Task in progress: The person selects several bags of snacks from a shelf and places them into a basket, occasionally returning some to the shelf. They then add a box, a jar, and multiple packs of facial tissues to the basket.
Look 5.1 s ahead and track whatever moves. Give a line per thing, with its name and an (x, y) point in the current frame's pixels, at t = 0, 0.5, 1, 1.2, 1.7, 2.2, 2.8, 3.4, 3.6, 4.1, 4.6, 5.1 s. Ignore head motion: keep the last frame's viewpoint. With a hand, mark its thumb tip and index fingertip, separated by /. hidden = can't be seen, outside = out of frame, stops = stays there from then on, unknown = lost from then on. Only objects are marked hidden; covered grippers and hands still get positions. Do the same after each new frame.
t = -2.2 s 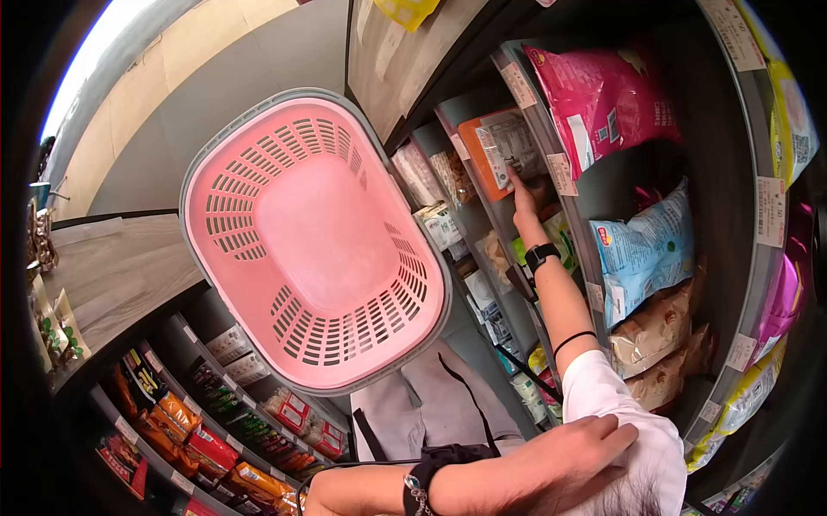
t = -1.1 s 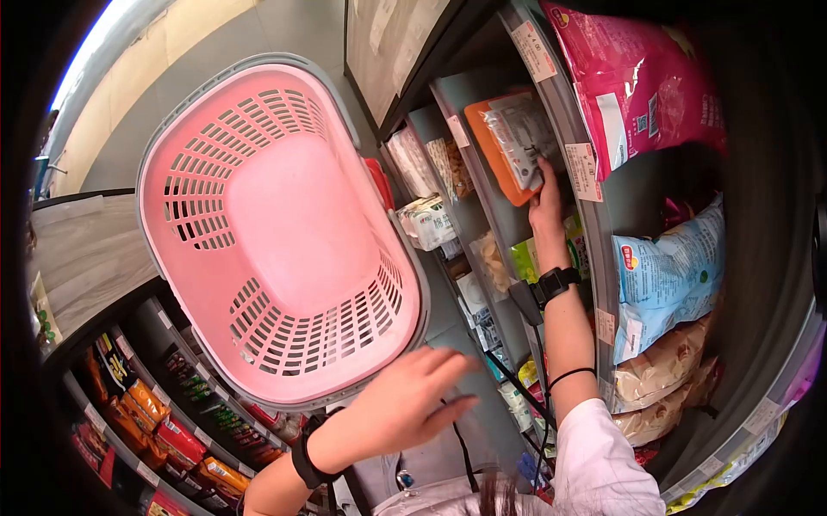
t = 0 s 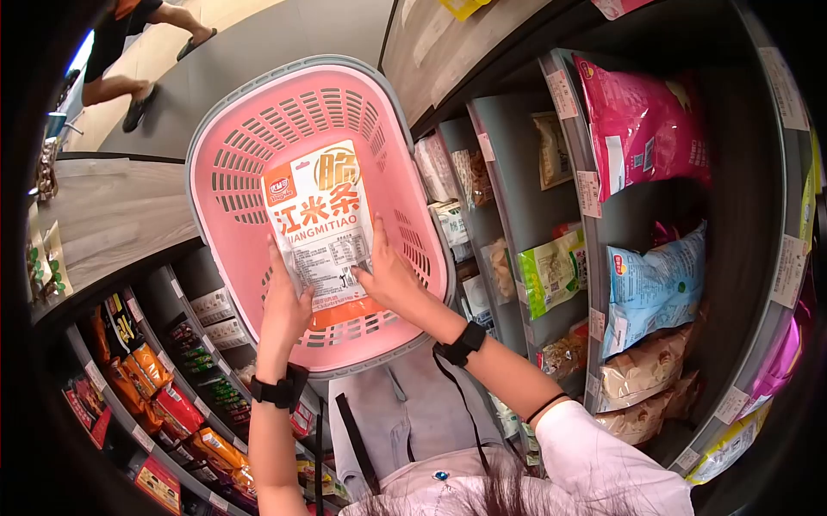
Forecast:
orange and white Jiangmitiao snack bag: (322, 232) (361, 256) stops
cream egg biscuit bag: (552, 148) (552, 148) (552, 141) (546, 144) (539, 154) (358, 249) (312, 220) stops
green mahua snack bag: (553, 272) (553, 272) (553, 272) (553, 272) (553, 272) (553, 272) (553, 272) (555, 267) (559, 268) (556, 267) (511, 246) (358, 203)
left hand: (309, 287)/(274, 240) (334, 302)/(322, 265) (337, 308)/(325, 271) (339, 307)/(326, 271) (346, 308)/(334, 270) (298, 304)/(319, 272) (317, 292)/(290, 249) (349, 317)/(332, 282) (351, 320)/(335, 287) (361, 316)/(348, 283) (387, 335)/(377, 288) (313, 316)/(302, 288)
right hand: (355, 269)/(377, 221) (520, 175)/(528, 167) (569, 174)/(563, 169) (551, 171)/(546, 175) (547, 172)/(538, 174) (431, 309)/(419, 286) (379, 278)/(387, 239) (534, 248)/(560, 244) (542, 264)/(572, 265) (554, 271)/(564, 280) (519, 302)/(511, 265) (434, 271)/(442, 245)

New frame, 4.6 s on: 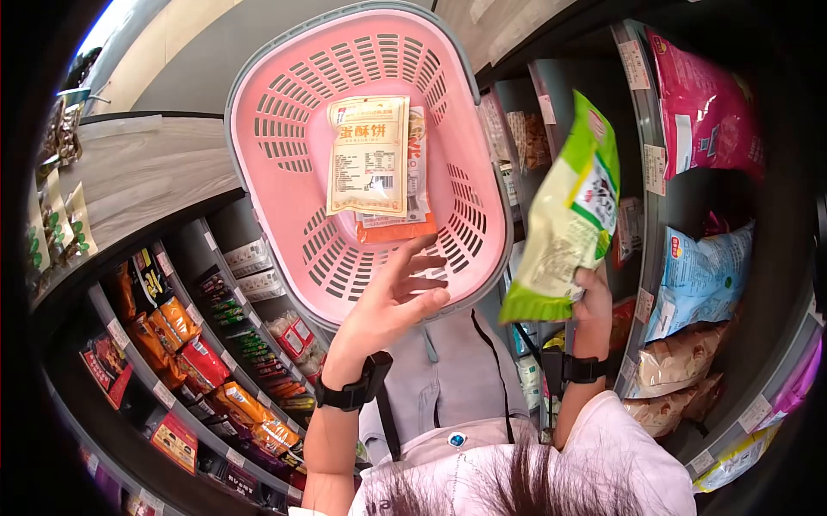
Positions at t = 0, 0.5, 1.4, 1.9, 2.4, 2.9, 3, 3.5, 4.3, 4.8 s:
green mahua snack bag: (569, 213) (407, 147) stops
orange and white Jiangmitiao snack bag: (628, 230) (628, 230) (626, 222) (366, 204) (367, 196) stops
red and clear snack bag: (622, 320) (622, 320) (622, 320) (622, 320) (622, 320) (604, 340) (602, 342) (601, 354) (408, 498) (443, 430)
left hand: (444, 293)/(434, 243) (360, 269)/(349, 238) (414, 278)/(404, 246) (309, 274)/(318, 251) (403, 299)/(396, 268) (470, 352)/(472, 327) (460, 353)/(461, 330) (418, 397)/(418, 379) (428, 496)/(386, 463) (434, 481)/(419, 432)
right hand: (577, 272)/(570, 232) (496, 229)/(504, 203) (621, 253)/(621, 247) (442, 273)/(438, 238) (573, 289)/(592, 276) (604, 333)/(608, 336) (603, 337)/(611, 341) (601, 355)/(612, 351) outside/(466, 506) (489, 472)/(456, 436)

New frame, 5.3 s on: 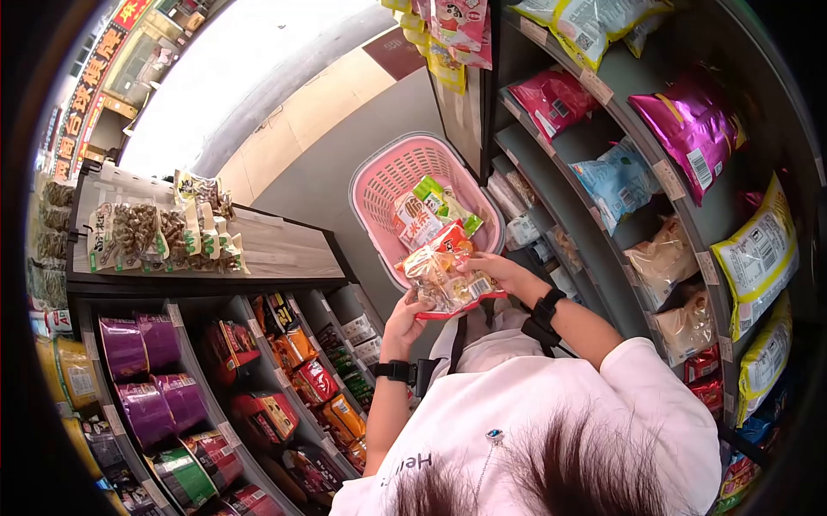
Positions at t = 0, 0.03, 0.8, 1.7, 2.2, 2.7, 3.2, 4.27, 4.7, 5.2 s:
red and clear snack bag: (448, 272) (445, 268) (444, 250) stops
yellow and white snack bag: hidden hidden hidden (638, 277) (650, 271) (639, 274) (557, 318) (419, 219) stops
left hand: (431, 304)/(429, 281) (428, 298)/(426, 276) (442, 294)/(443, 287) (532, 334)/(531, 330) (527, 333)/(525, 330) (520, 339)/(520, 336) (541, 343)/(539, 333) (437, 317)/(425, 303) (419, 291)/(389, 282) (423, 291)/(393, 279)
right hand: (460, 268)/(452, 262) (455, 263)/(448, 257) (527, 294)/(525, 291) (637, 285)/(653, 290) (641, 282)/(652, 287) (644, 293)/(649, 286) (571, 350)/(569, 333) (515, 307)/(516, 296) (482, 251)/(507, 215) (481, 251)/(509, 217)

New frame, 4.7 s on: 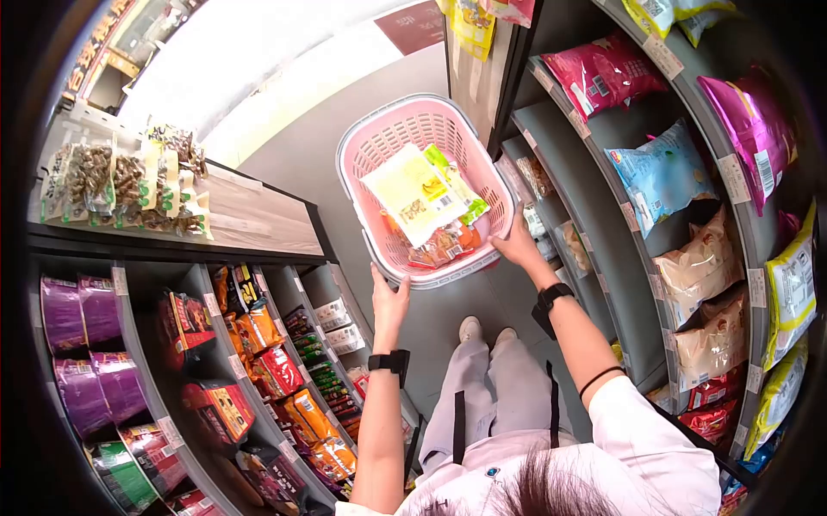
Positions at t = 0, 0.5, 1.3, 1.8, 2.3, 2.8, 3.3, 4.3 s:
yellow and white snack bag: (415, 193) (415, 193) (414, 188) (423, 188) (449, 195) (453, 194) (451, 193) (449, 186)
left hand: (409, 279)/(372, 264) (413, 279)/(378, 262) (411, 213)/(394, 207) (411, 194)/(410, 191) (422, 227)/(418, 226) (458, 217)/(451, 213) (451, 224)/(446, 226) (450, 214)/(449, 214)

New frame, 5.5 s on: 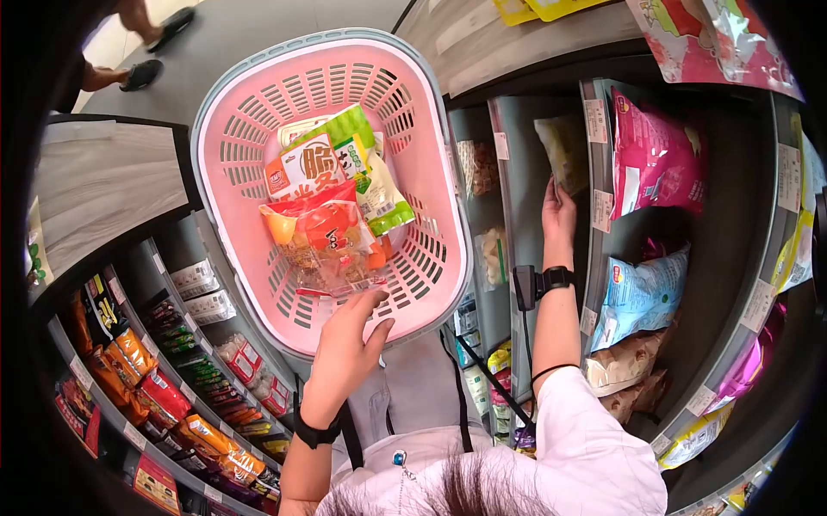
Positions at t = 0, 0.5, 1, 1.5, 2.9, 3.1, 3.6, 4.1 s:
red and clear snack bag: (323, 240) (323, 240) (340, 247) (386, 275) (562, 209) (560, 210) (567, 200) hidden
yellow and white snack bag: (565, 152) (565, 135) stops
left hand: (387, 322)/(381, 295) (344, 284)/(331, 246) (316, 240)/(316, 210) (380, 318)/(398, 294) (447, 315)/(443, 278) (438, 312)/(432, 276) (415, 297)/(407, 265) (364, 263)/(354, 233)
right hand: (560, 185)/(562, 176) (516, 203)/(519, 189) (354, 298)/(370, 243) (388, 306)/(394, 250) (580, 216)/(580, 219) (560, 218)/(579, 212) (553, 196)/(575, 184) (546, 171)/(547, 169)

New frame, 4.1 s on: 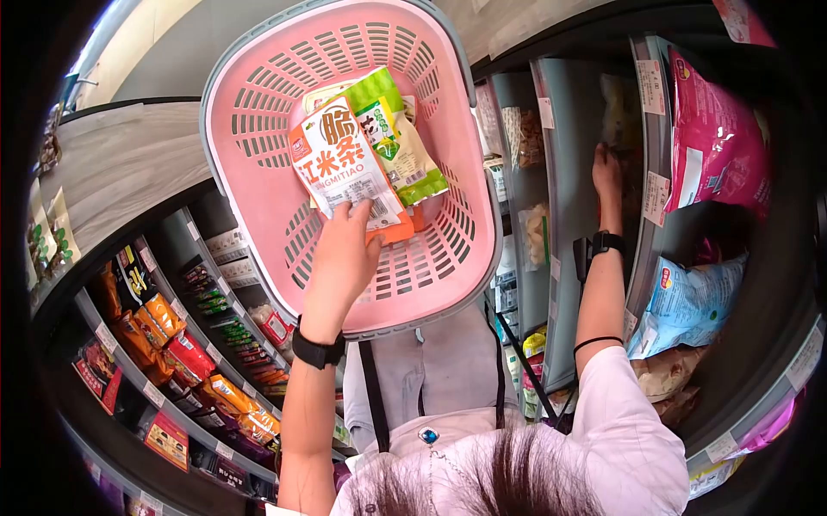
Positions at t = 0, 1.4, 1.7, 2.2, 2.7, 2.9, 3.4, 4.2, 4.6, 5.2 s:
green mahua snack bag: (394, 138) (394, 138) (394, 138) (394, 138) (394, 138) (394, 138) (394, 138) (385, 162) (380, 151) (478, 363)
orange and white Jiangmitiao snack bag: (346, 172) (349, 188) (346, 189) (347, 179) (518, 312) (563, 318) (588, 274) (590, 285) stops
red and clear snack bag: hidden (617, 186) (616, 190) (602, 194) (593, 205) stops
yellow and white snack bag: (620, 112) (587, 119) stops
left hand: (379, 237)/(369, 205) (334, 211)/(334, 199) (332, 217)/(332, 203) (324, 224)/(318, 204) (496, 346)/(497, 304) (515, 365)/(528, 336) (468, 353)/(470, 333) (372, 204)/(356, 196) (351, 171)/(349, 165) (420, 395)/(422, 363)
right hand: (597, 145)/(599, 144) (596, 176)/(630, 171) (591, 198)/(623, 188) (572, 220)/(597, 207) (506, 368)/(499, 326) (550, 352)/(551, 333) (592, 290)/(594, 284) (526, 297)/(530, 279) (458, 310)/(465, 273) (506, 385)/(499, 332)

